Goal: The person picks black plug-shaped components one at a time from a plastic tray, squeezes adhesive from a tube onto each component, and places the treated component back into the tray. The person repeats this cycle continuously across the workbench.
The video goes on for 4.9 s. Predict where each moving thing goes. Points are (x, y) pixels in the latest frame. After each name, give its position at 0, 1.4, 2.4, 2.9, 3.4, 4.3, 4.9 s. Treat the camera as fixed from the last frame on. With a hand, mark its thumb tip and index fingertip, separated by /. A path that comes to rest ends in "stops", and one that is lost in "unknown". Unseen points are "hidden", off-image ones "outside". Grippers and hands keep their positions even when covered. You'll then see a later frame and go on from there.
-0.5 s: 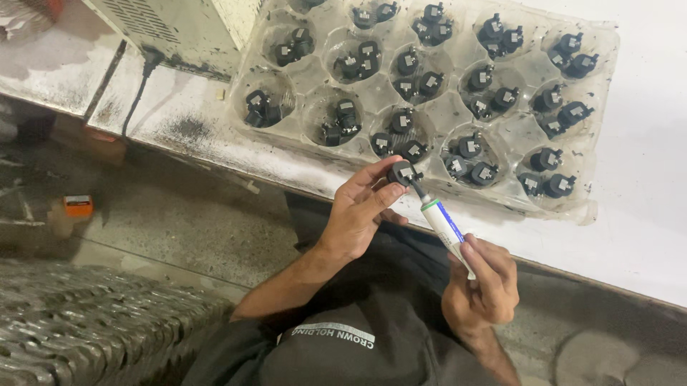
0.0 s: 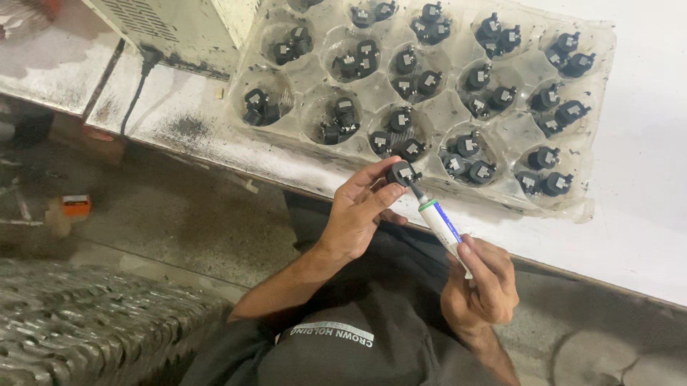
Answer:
black plug-shaped component: (403, 173) (401, 186) (406, 186) stops
white and blue adhesive tube: (442, 228) (494, 220) (460, 229) (449, 227) (446, 227) (445, 231) (447, 239)
left hand: (393, 191)/(397, 161) (394, 194)/(389, 183) (394, 193)/(396, 182) stops
right hand: (452, 250)/(463, 247) (513, 242)/(518, 223) (476, 252)/(488, 242) (467, 251)/(474, 243) (460, 250)/(469, 247) (458, 254)/(468, 253) (464, 260)/(471, 256)

